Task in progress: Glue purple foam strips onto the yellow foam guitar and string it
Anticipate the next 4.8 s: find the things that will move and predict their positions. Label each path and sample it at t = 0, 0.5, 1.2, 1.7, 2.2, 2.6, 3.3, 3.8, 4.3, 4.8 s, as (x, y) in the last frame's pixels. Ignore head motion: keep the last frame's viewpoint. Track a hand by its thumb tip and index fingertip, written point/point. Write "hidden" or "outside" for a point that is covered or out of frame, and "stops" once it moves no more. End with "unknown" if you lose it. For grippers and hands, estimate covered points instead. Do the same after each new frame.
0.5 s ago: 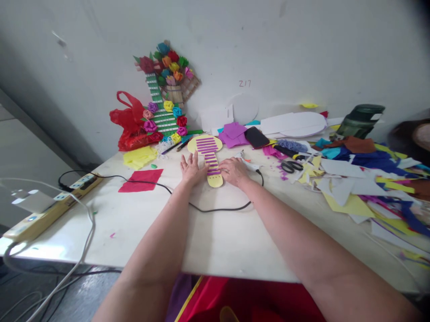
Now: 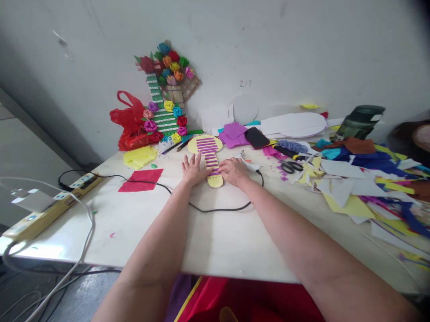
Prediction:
left hand: (212, 169)/(199, 154) (213, 170)/(200, 153) (207, 169)/(198, 154) (205, 170)/(198, 154) (209, 170)/(199, 154) (210, 172)/(201, 155) (208, 169)/(200, 154) (191, 158)/(194, 159) (200, 161)/(198, 160) (205, 161)/(208, 159)
right hand: (222, 171)/(218, 173) (222, 171)/(218, 173) (222, 171)/(218, 171) (225, 170)/(218, 168) (221, 173)/(214, 173) (221, 173)/(214, 174) (223, 170)/(216, 168) (228, 167)/(222, 161) (225, 168)/(220, 162) (224, 164)/(218, 159)

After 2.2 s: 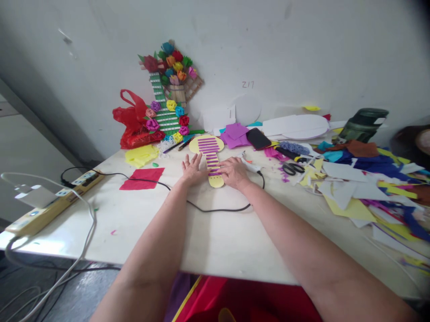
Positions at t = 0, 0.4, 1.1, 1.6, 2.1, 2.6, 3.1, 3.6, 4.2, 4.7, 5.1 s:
purple foam strip: (215, 175) (215, 175) (215, 175) (215, 175) (215, 175) (215, 175) (215, 164) (209, 165) (202, 166) (209, 167) (207, 167)
white corded glue gun: (250, 165) (250, 165) (250, 165) (250, 165) (250, 165) (250, 165) (250, 165) (250, 165) (239, 163) (239, 157) (240, 156)
left hand: (210, 170)/(201, 154) (211, 172)/(203, 155) (209, 169)/(202, 154) (193, 157)/(195, 158) (201, 161)/(199, 160) (207, 161)/(209, 159) (207, 160)/(212, 156) (204, 157)/(211, 154) (201, 160)/(208, 154) (202, 162)/(207, 158) (196, 159)/(209, 156)
right hand: (222, 173)/(215, 173) (222, 173)/(215, 174) (224, 170)/(217, 168) (230, 167)/(223, 161) (226, 168)/(222, 162) (225, 164)/(219, 159) (227, 161)/(222, 158) (228, 158)/(223, 156) (242, 166)/(252, 164) (248, 163)/(246, 158) (247, 161)/(246, 155)

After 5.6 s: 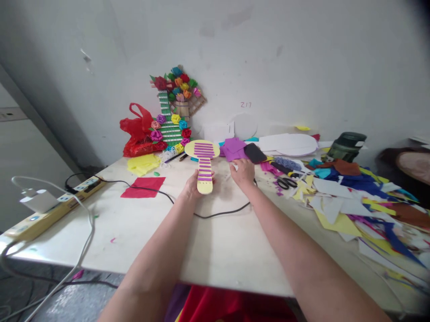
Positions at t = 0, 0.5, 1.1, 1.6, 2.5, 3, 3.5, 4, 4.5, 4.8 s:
yellow foam guitar with purple stripes: (204, 159) (215, 150) (221, 151) (223, 152) (225, 155) (226, 157) (227, 156) (226, 156) (209, 153) (205, 156)
purple foam strip: (205, 180) (205, 184) (205, 186) (205, 187) (204, 188) (200, 180) (198, 176) (196, 174) (172, 168) (167, 169)
white corded glue gun: (234, 166) (250, 172) stops
left hand: (197, 169)/(209, 168) (202, 166)/(215, 167) (205, 168)/(218, 170) (206, 169)/(217, 170) (206, 171)/(217, 171) (202, 170)/(213, 167) (216, 179)/(212, 162) (220, 173)/(218, 165) (193, 164)/(192, 157) (189, 167)/(187, 156)
right hand: (232, 165)/(232, 163) (224, 165)/(220, 167) (225, 163)/(221, 166) (224, 166)/(221, 167) (225, 170)/(225, 174) (226, 168)/(227, 171) (225, 167)/(225, 170) (222, 166)/(223, 172) (222, 162)/(215, 166) (231, 158)/(226, 165)

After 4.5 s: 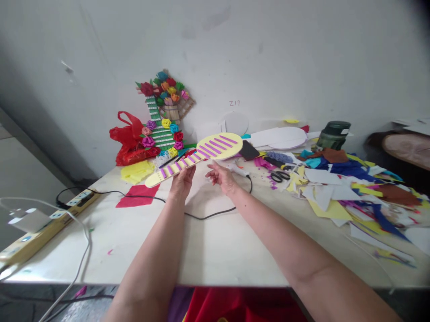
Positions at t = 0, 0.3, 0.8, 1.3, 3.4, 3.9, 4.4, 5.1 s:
yellow foam guitar with purple stripes: (201, 155) (197, 158) (195, 158) (191, 160) (200, 171) (197, 178) (194, 176) (190, 172)
purple foam strip: (163, 174) (158, 175) (152, 174) (148, 173) (158, 157) (170, 147) (168, 145) (156, 140)
black-handled scissors: (278, 175) (278, 175) (278, 175) (278, 175) hidden (263, 159) (224, 165) (224, 163)
left hand: (186, 167)/(184, 161) (182, 170)/(179, 160) (188, 170)/(186, 164) (190, 168)/(186, 160) (184, 167)/(189, 163) (180, 167)/(197, 164) (179, 167)/(196, 165) (178, 165)/(189, 162)
right hand: (214, 162)/(208, 167) (223, 158)/(219, 165) (217, 163)/(214, 166) (215, 165)/(212, 168) unknown

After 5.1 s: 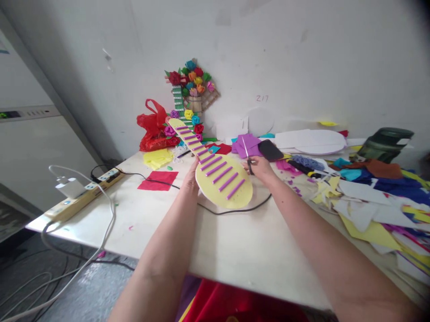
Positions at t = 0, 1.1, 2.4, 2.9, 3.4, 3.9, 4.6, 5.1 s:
yellow foam guitar with purple stripes: (210, 165) (203, 155) (206, 156) stops
black-handled scissors: (249, 160) (235, 167) (237, 167) (235, 167) (234, 168) (236, 170) (231, 172) (231, 171)
left hand: (199, 156)/(209, 155) (199, 151)/(195, 150) (200, 154)/(198, 153) (202, 153)/(201, 150) stops
right hand: (242, 163)/(245, 161) (233, 177)/(232, 168) (234, 174)/(232, 165) (235, 174)/(234, 165) (231, 178)/(235, 169) (234, 178)/(236, 171) (228, 181)/(233, 170) (229, 178)/(233, 169)

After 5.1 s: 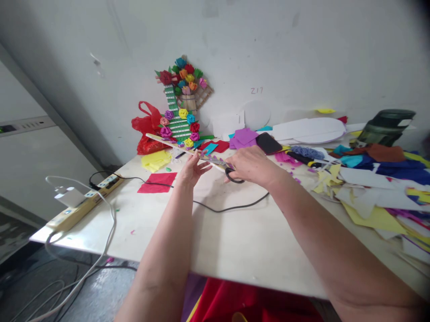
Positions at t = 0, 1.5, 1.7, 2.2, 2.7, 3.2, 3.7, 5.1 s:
right hand: (226, 174)/(230, 165) (222, 178)/(229, 167) (220, 181)/(229, 167) (220, 177)/(226, 166) (220, 174)/(225, 166) (220, 175)/(225, 166) (221, 175)/(225, 166) (225, 171)/(226, 166)

